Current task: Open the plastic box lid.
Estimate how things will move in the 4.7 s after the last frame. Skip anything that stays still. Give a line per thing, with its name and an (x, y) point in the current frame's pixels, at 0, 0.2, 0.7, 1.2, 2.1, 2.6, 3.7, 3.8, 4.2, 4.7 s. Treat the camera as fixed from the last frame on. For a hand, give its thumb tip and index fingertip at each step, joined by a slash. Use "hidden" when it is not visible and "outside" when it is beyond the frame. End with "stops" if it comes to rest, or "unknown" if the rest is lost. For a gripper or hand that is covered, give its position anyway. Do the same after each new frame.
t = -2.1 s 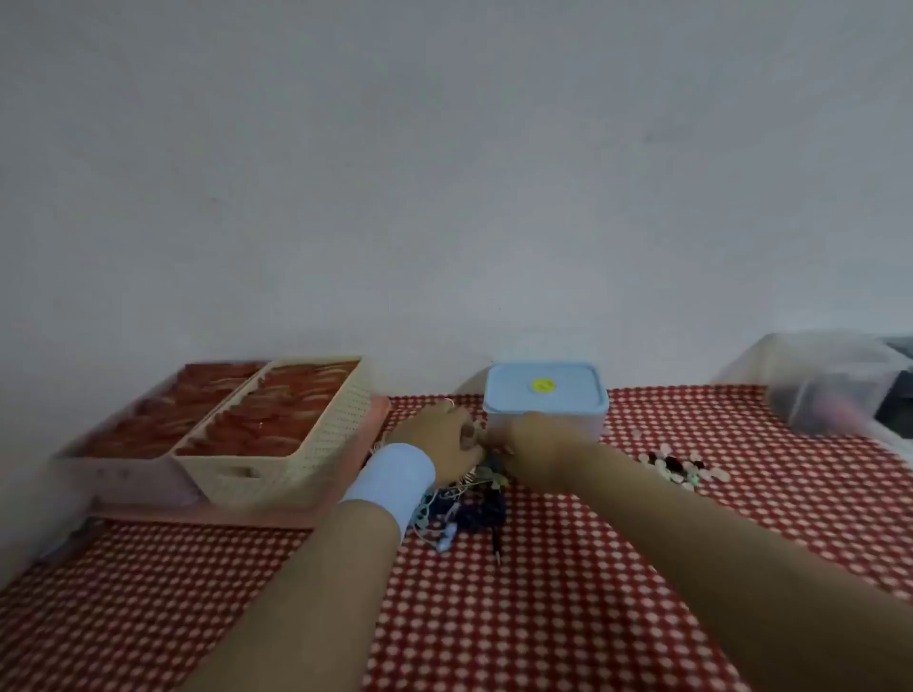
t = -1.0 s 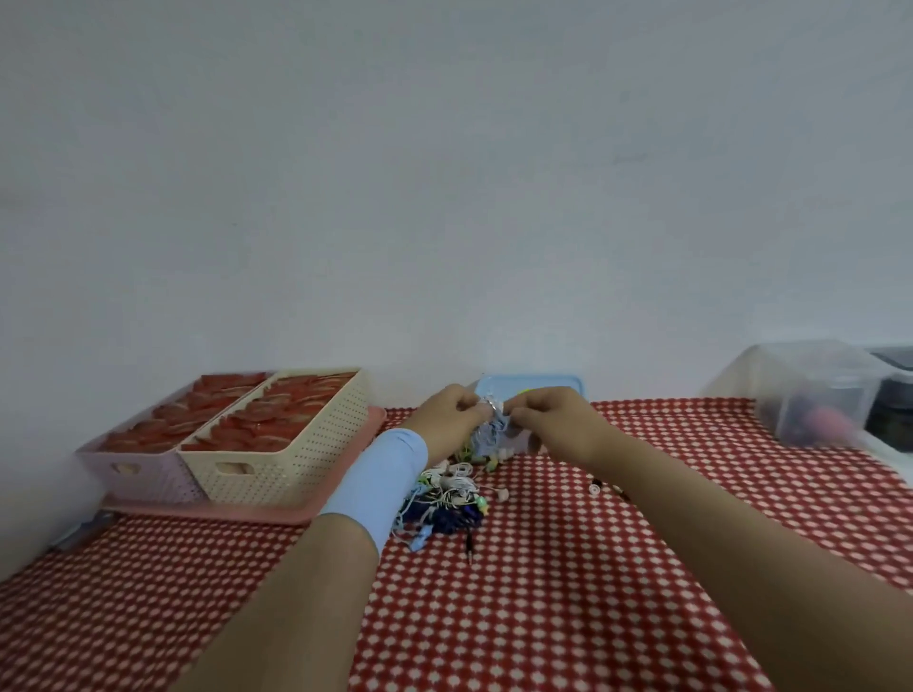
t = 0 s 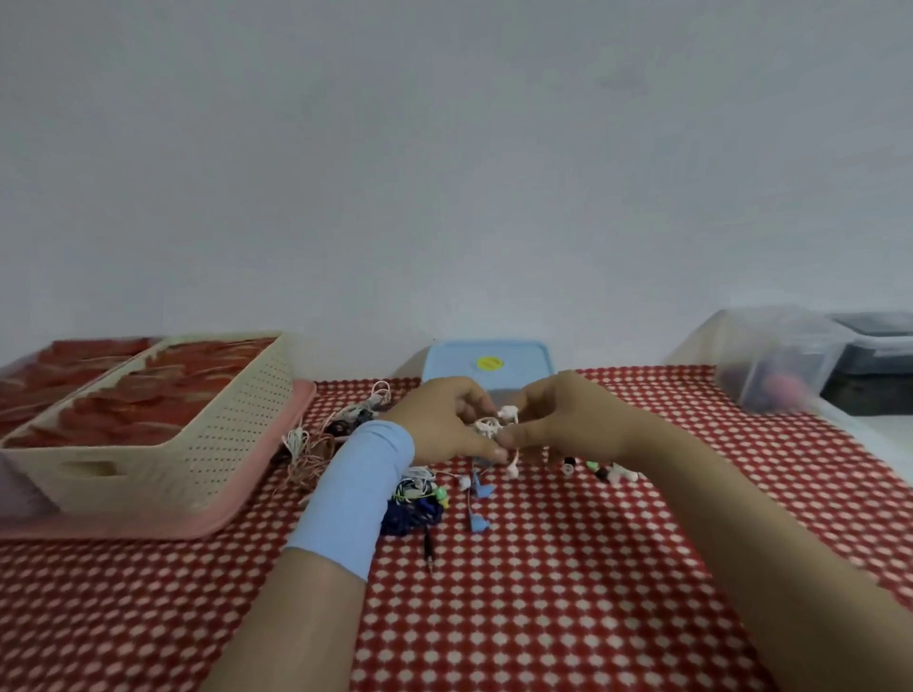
white earphone cable: (494, 425) (507, 420) (490, 464) (545, 452) (522, 482) (512, 496) (528, 471) (523, 469) (521, 464) (524, 471)
left hand: (507, 456)/(496, 415) (500, 447)/(499, 414) (507, 451)/(503, 442) (537, 445)/(535, 445) (500, 456)/(541, 463) (511, 520)/(525, 499) (527, 420)/(535, 417) (521, 418)/(528, 417) (517, 413)/(524, 414) (524, 418)/(533, 420)
right hand: (495, 433)/(503, 436) (510, 429)/(496, 417) (509, 439)/(497, 438) (541, 413)/(532, 401) (626, 483)/(622, 468) (586, 443)/(579, 445) (542, 415)/(532, 417) (540, 413)/(526, 414) (545, 422)/(538, 421) (550, 425)/(532, 422)

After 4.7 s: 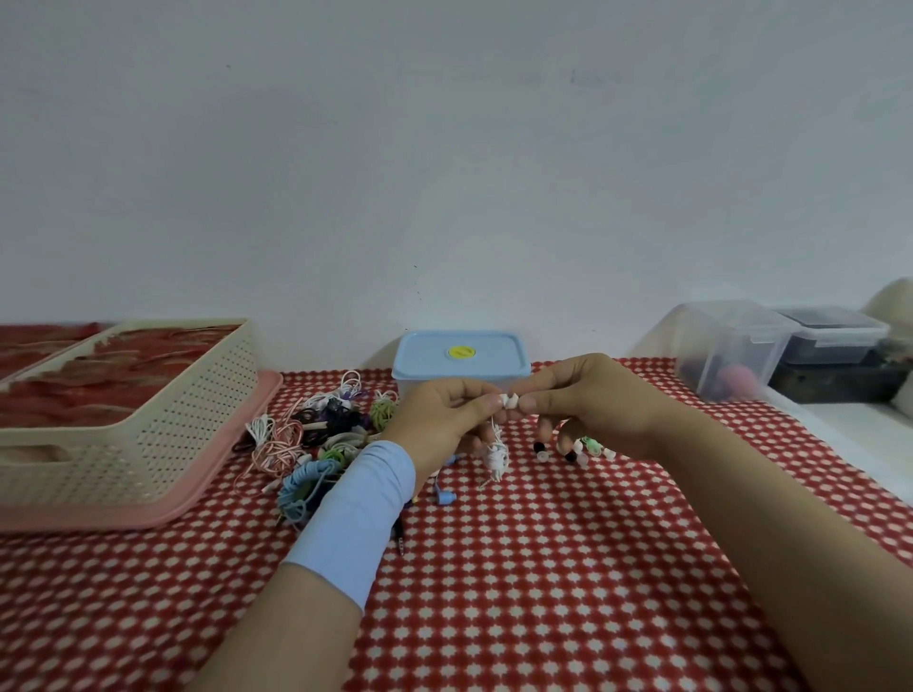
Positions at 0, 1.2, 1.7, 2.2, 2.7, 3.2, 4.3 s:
white earphone cable: (496, 452) (508, 448) (503, 447) (515, 472) (540, 487) (542, 490) (485, 441)
left hand: (497, 399)/(506, 402) (505, 397)/(516, 401) (516, 402)/(511, 398) (533, 449)/(549, 436) (540, 478)/(549, 460) (533, 505)/(539, 494) (472, 411)/(490, 409)
right hand: (522, 405)/(505, 403) (515, 397)/(516, 394) (544, 379)/(537, 371) (563, 425)/(551, 421) (548, 407)/(538, 398) (543, 405)/(537, 409) (519, 398)/(510, 408)

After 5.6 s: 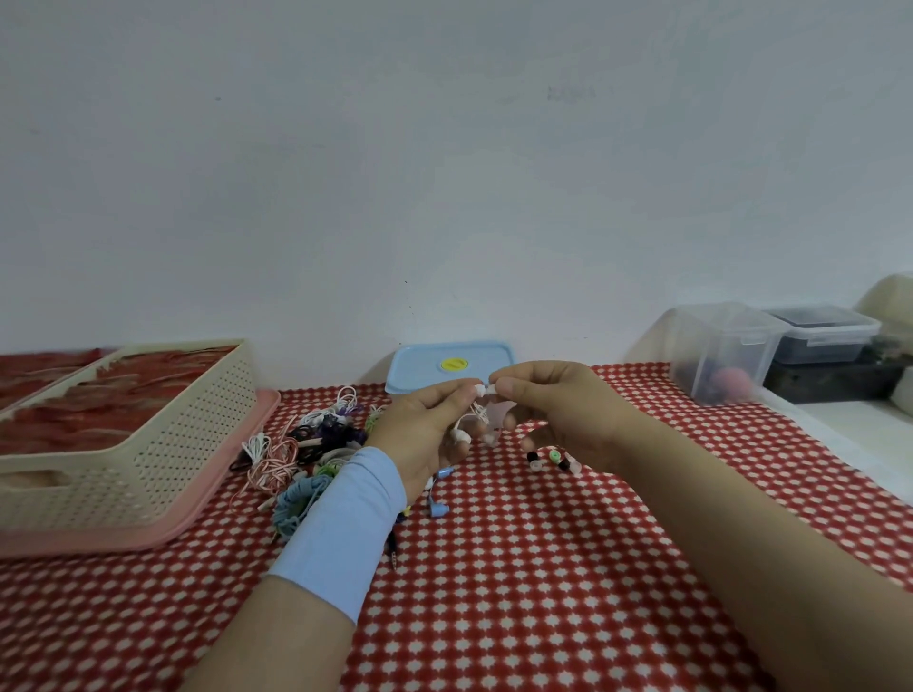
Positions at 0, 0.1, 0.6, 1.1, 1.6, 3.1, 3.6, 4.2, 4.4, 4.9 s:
light blue plastic lid: (454, 365) (454, 365) (454, 365) (454, 365) (454, 365) (436, 355) (434, 349) (452, 285) (520, 307) (602, 388)
white earphone cable: (475, 418) (475, 417) (488, 423) (467, 424) (473, 427) (477, 495) stops
left hand: (478, 389)/(490, 386) (477, 387)/(489, 383) (482, 395)/(499, 398) (471, 395)/(482, 393) (481, 398)/(490, 398) (395, 364)/(380, 387) (397, 363)/(401, 377) (392, 375)/(393, 368) (479, 321)/(486, 273) (553, 371)/(565, 363)
right hand: (495, 386)/(487, 389) (492, 387)/(486, 390) (497, 392)/(480, 395) (483, 396)/(479, 393) (489, 400)/(483, 397) (403, 407)/(445, 370) (402, 376)/(444, 371) (511, 311)/(483, 289) (556, 301)/(539, 302) (614, 415)/(601, 398)

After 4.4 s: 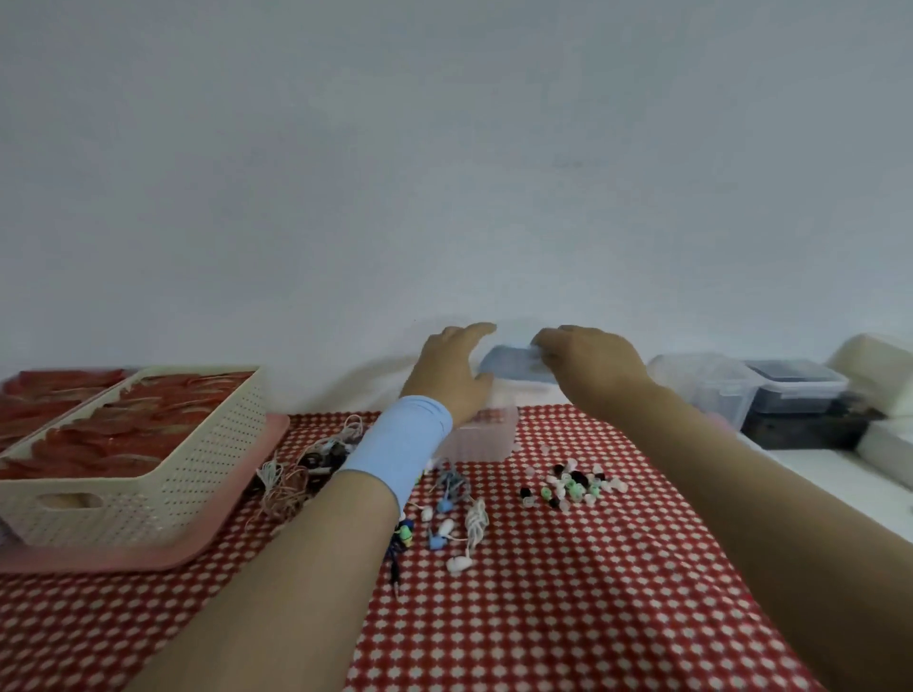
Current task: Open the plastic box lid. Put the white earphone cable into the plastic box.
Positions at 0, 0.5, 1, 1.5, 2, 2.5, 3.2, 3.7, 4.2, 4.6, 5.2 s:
light blue plastic lid: (522, 362) (594, 436) (588, 449) stops
white earphone cable: (474, 529) (474, 529) (477, 525) (473, 424) (450, 392) hidden hidden hidden hidden hidden hidden
blue earphone cable: (449, 492) (449, 492) (449, 492) (449, 492) (449, 492) (449, 492) (491, 474) (501, 493) (475, 489) (478, 487) (481, 476)
left hand: (483, 367)/(491, 322) (549, 415)/(560, 406) (458, 453)/(475, 462) (483, 432)/(479, 425) (449, 394)/(448, 402) (432, 388)/(437, 379) (490, 470)/(487, 443) (499, 434)/(500, 457) (478, 437)/(490, 438) (468, 440)/(484, 432) (472, 423)/(485, 418)
right hand: (554, 350)/(538, 348) (603, 456)/(592, 437) (498, 511)/(467, 500) (482, 429)/(484, 437) (466, 383)/(473, 378) (464, 405)/(443, 417) (498, 451)/(493, 456) (547, 464)/(541, 466) (528, 507)/(514, 494) (507, 426)/(501, 422) (493, 415)/(481, 418)

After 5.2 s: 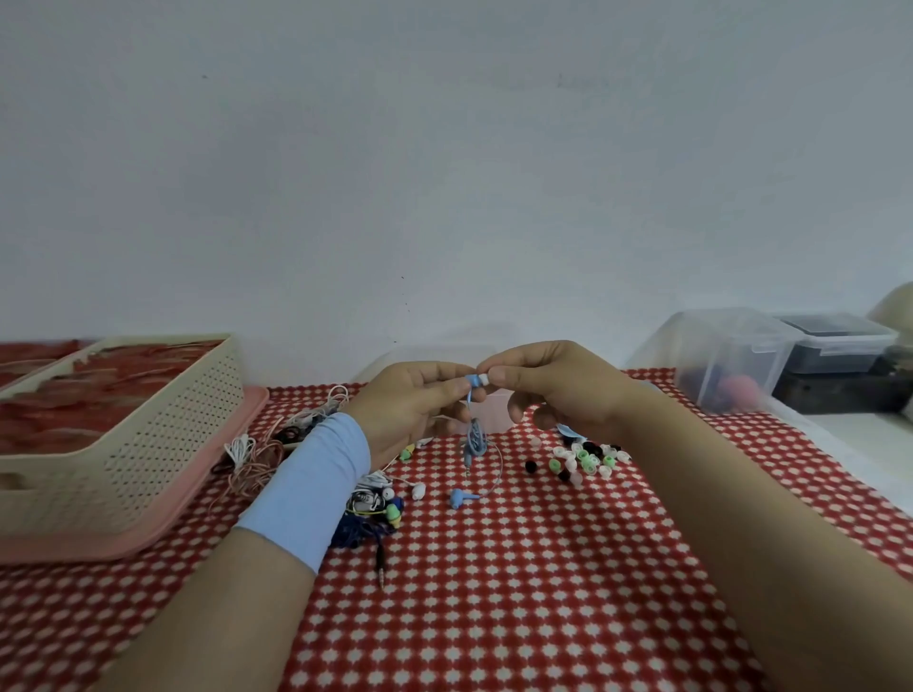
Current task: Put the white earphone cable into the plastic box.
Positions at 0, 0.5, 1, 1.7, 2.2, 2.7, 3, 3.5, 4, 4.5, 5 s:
blue earphone cable: (475, 442) (479, 441) (482, 447) (477, 440) (480, 443) (481, 430) (489, 429) (483, 431) (484, 448) (484, 447) (480, 427)
right hand: (491, 377)/(477, 381) (489, 373)/(478, 374) (486, 380)/(478, 385) (491, 376)/(482, 379) (491, 380)/(483, 390) (490, 368)/(481, 369) (495, 367)/(488, 363) (485, 367)/(489, 370) (492, 383)/(483, 384) (491, 381)/(487, 388) (479, 367)/(477, 365)

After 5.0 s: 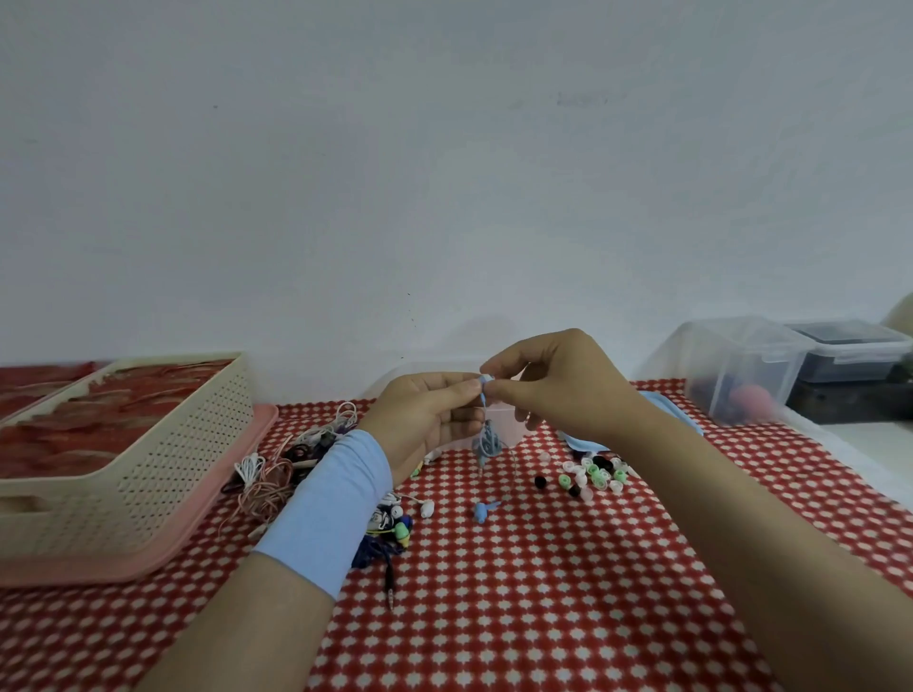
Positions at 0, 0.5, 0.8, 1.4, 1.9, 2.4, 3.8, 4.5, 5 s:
blue earphone cable: (488, 442) (484, 455) (485, 456) (493, 455) (494, 443) (495, 454) (485, 491) (494, 479) (496, 480)
left hand: (479, 388)/(490, 387) (478, 397)/(493, 400) (479, 398)/(493, 398) (478, 401)/(484, 387) (475, 403)/(480, 386) (476, 405)/(483, 392) (479, 424)/(487, 432) (507, 417)/(507, 403) (502, 420)/(503, 405)
right hand: (486, 383)/(483, 381) (488, 391)/(483, 386) (489, 397)/(484, 392) (495, 391)/(488, 378) (493, 380)/(488, 382) (493, 388)/(482, 390) (490, 509)/(521, 503) (507, 413)/(512, 427) (553, 469)/(563, 459)

